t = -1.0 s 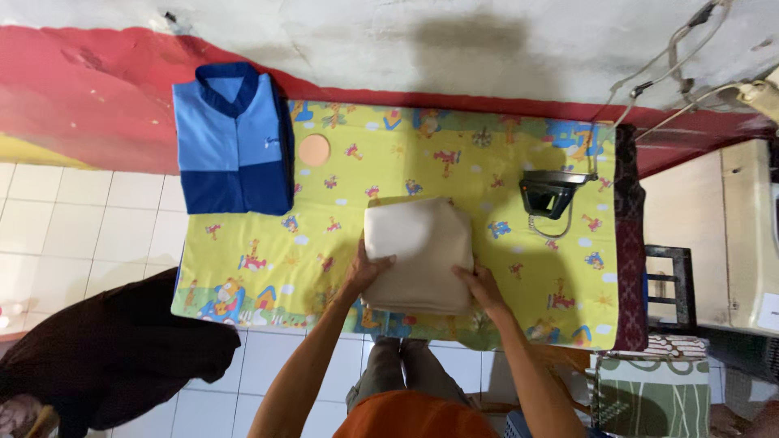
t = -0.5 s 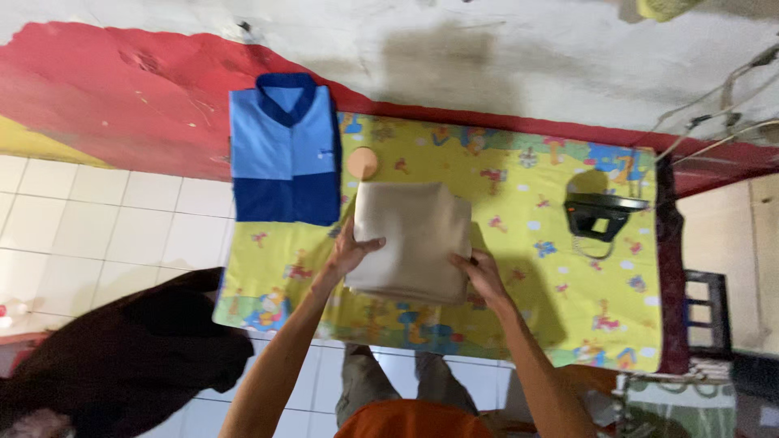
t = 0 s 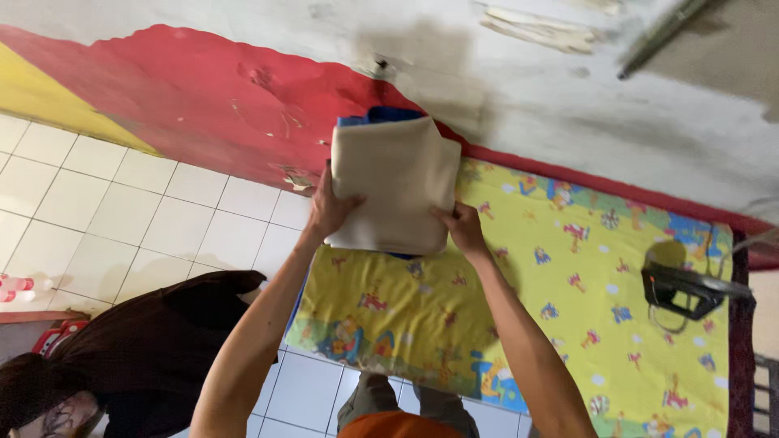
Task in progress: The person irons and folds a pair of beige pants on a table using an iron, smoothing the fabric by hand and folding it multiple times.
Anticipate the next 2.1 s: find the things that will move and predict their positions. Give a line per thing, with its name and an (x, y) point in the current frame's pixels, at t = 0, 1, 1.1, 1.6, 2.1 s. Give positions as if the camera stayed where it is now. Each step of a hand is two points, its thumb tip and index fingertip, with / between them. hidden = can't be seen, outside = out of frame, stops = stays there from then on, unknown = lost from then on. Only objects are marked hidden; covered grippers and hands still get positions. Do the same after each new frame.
folded beige pants: (391, 186) (376, 169) (375, 169) (375, 155) (375, 155)
left hand: (362, 197)/(334, 161) (343, 180)/(326, 153) (346, 176)/(324, 151) (362, 217)/(354, 186) (436, 277)/(453, 257)
right hand: (435, 211)/(435, 210) (416, 209)/(428, 200) (418, 216)/(430, 205) (449, 283)/(460, 269) (508, 373)/(518, 367)

